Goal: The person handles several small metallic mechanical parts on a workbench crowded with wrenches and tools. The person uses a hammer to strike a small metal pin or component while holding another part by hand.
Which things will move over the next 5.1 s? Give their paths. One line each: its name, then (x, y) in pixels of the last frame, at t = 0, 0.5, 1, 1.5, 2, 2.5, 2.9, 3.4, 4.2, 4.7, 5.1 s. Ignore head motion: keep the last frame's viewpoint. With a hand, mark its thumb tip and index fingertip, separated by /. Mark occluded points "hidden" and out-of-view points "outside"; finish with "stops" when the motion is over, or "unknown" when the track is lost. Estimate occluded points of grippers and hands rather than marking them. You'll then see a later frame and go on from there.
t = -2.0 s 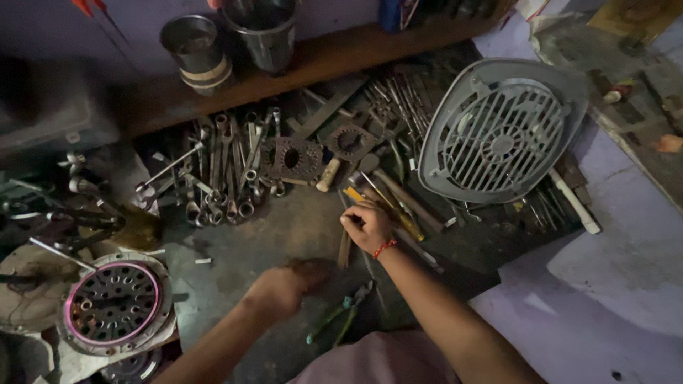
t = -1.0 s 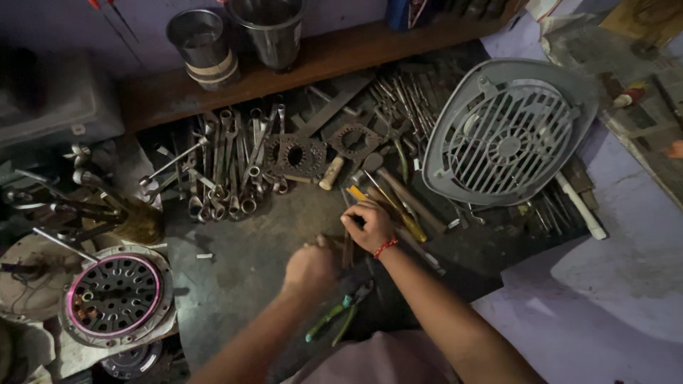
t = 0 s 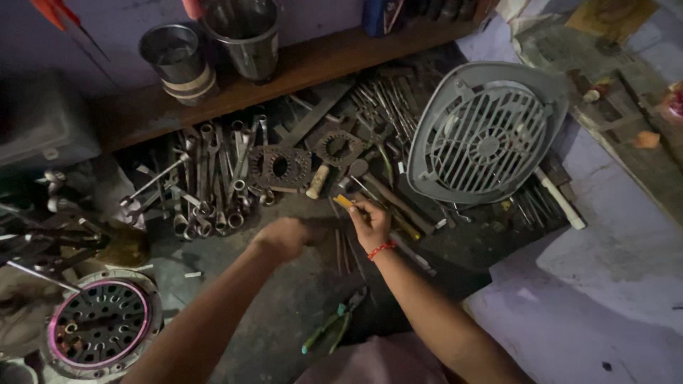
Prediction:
rusty square motor stator core: (316, 229) (296, 262) (318, 220) (311, 282) (318, 226) (302, 289) (274, 228) (314, 259) (289, 238) (300, 304) (293, 213)
left hand: (300, 244)/(323, 239) (281, 274)/(303, 269) (315, 226)/(317, 224) (319, 302)/(321, 279) (312, 235)/(316, 234) (307, 305)/(314, 288) (268, 245)/(271, 242) (321, 281)/(304, 251) (285, 249)/(292, 229) (294, 325)/(309, 314) (296, 225)/(300, 224)

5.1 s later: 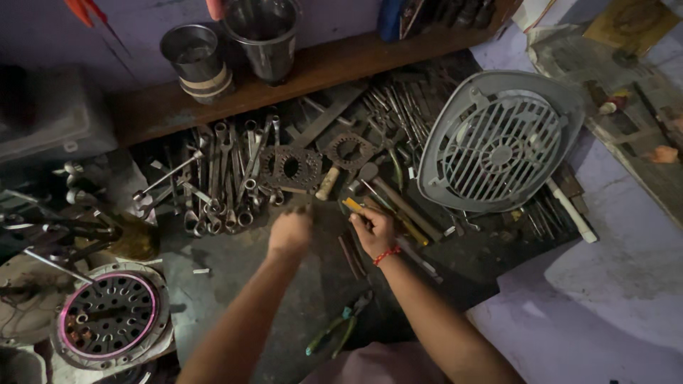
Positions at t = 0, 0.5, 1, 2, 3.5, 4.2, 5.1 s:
rusty square motor stator core: (302, 212) (316, 271) (303, 225) (290, 238) (290, 233) (296, 235) (296, 237)
brown sandpaper strip: (352, 256) (352, 256) (352, 256) (309, 211) hidden hidden hidden
left hand: (305, 225)/(309, 223) (320, 281)/(328, 260) (300, 254)/(298, 208) (307, 263)/(280, 220) (302, 258)/(286, 221) stops
right hand: (352, 215)/(355, 219) (350, 217)/(352, 218) (346, 218)/(350, 220) (312, 224)/(307, 212) (293, 243)/(311, 206) (299, 261)/(314, 217) (302, 270)/(320, 221)

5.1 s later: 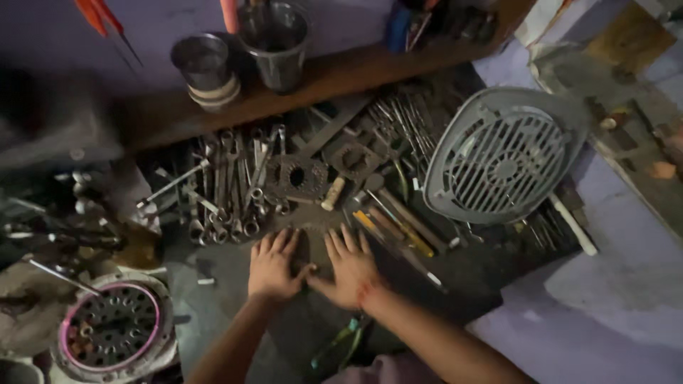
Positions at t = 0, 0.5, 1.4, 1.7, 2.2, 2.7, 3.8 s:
rusty square motor stator core: (306, 244) (311, 244) (320, 245) (317, 243) (316, 242) (311, 241) (315, 245)
left hand: (313, 267)/(298, 227) (315, 267)/(299, 227) (326, 265)/(311, 212) (323, 268)/(302, 223) (326, 270)/(302, 224) (317, 270)/(305, 222) (326, 271)/(306, 225)
right hand: (312, 277)/(331, 228) (322, 293)/(339, 244) (345, 253)/(338, 226) (330, 280)/(340, 242) (326, 280)/(339, 238) (310, 262)/(327, 221) (318, 263)/(334, 221)

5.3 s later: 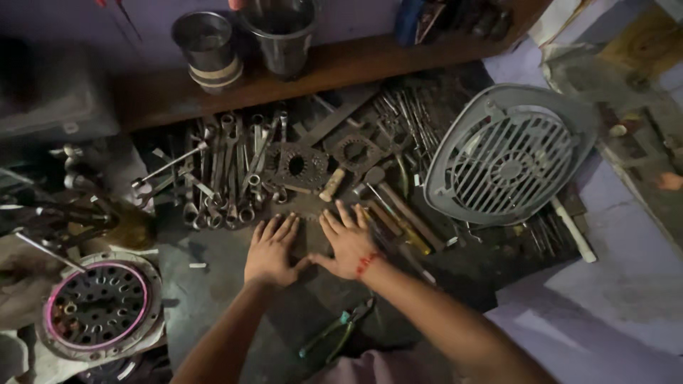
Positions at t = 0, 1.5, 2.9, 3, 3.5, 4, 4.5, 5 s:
brown sandpaper strip: hidden (346, 241) (306, 226) (306, 227) (312, 236) (312, 232) stops
left hand: (313, 260)/(296, 216) (313, 245)/(279, 207) (313, 261)/(283, 211) (313, 262)/(285, 211) (311, 273)/(288, 212) (313, 270)/(290, 217) (310, 266)/(285, 215) (292, 246)/(278, 216)
right hand: (312, 258)/(325, 214) (346, 253)/(346, 230) (324, 252)/(311, 231) (320, 257)/(313, 234) (323, 265)/(315, 242) (326, 260)/(317, 240) (322, 258)/(310, 245) (330, 245)/(317, 233)

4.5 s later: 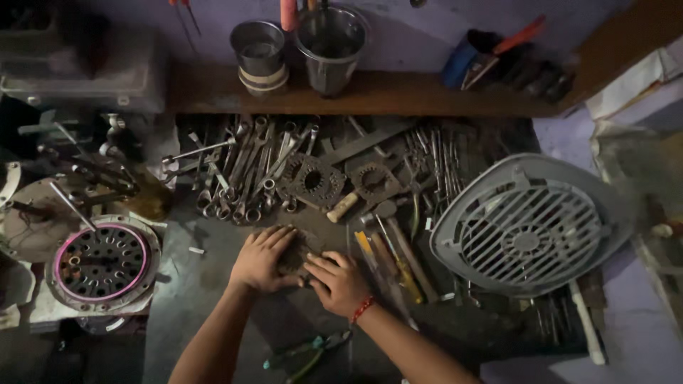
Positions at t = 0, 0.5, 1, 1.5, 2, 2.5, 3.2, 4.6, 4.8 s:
rusty square motor stator core: (296, 254) (297, 254) (292, 252) (290, 256) (303, 257) (289, 261) (292, 262) (314, 228) (317, 229)
brown sandpaper strip: (309, 253) (314, 250) (312, 253) (311, 277) (321, 260) (317, 262) (321, 259) (316, 258) (321, 251)
left hand: (301, 285)/(292, 228) (290, 259)/(286, 227) (284, 246)/(272, 233) (294, 253)/(294, 243) (305, 255)/(309, 246) (284, 249)/(287, 235) (291, 260)/(294, 249) (318, 216)/(319, 221) (318, 227)/(319, 219)
right hand: (313, 281)/(306, 264) (325, 269)/(317, 254) (324, 266)/(321, 252) (310, 288)/(308, 272) (318, 262)/(317, 252) (316, 263)/(313, 258) (312, 260)/(305, 252) (311, 275)/(308, 250) (310, 264)/(308, 245)

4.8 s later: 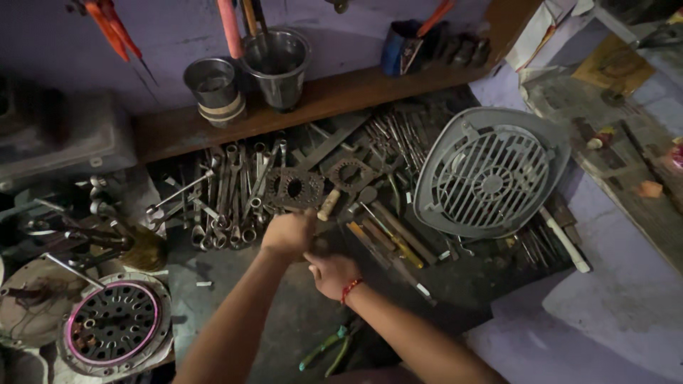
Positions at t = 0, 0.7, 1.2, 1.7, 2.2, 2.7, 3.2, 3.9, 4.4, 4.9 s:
brown sandpaper strip: (318, 252) (306, 255) (309, 261) (308, 262) (311, 267) (304, 262) (314, 236) (306, 248) (105, 290) (105, 290)
left hand: (310, 228)/(308, 222) (309, 227)/(303, 220) (307, 228)/(302, 224) (306, 226)/(301, 222) (308, 231)/(303, 223) (309, 228)/(303, 223) (299, 230)/(300, 212) (308, 242)/(302, 228) (317, 235)/(308, 219) (313, 227)/(306, 221)
right hand: (312, 267)/(305, 250) (315, 262)/(302, 250) (309, 268)/(307, 262) (308, 262)/(304, 264) (306, 264)/(301, 264) (303, 265)/(298, 261) (324, 252)/(322, 220) (312, 262)/(318, 237) (284, 281)/(286, 264) (342, 251)/(341, 238)

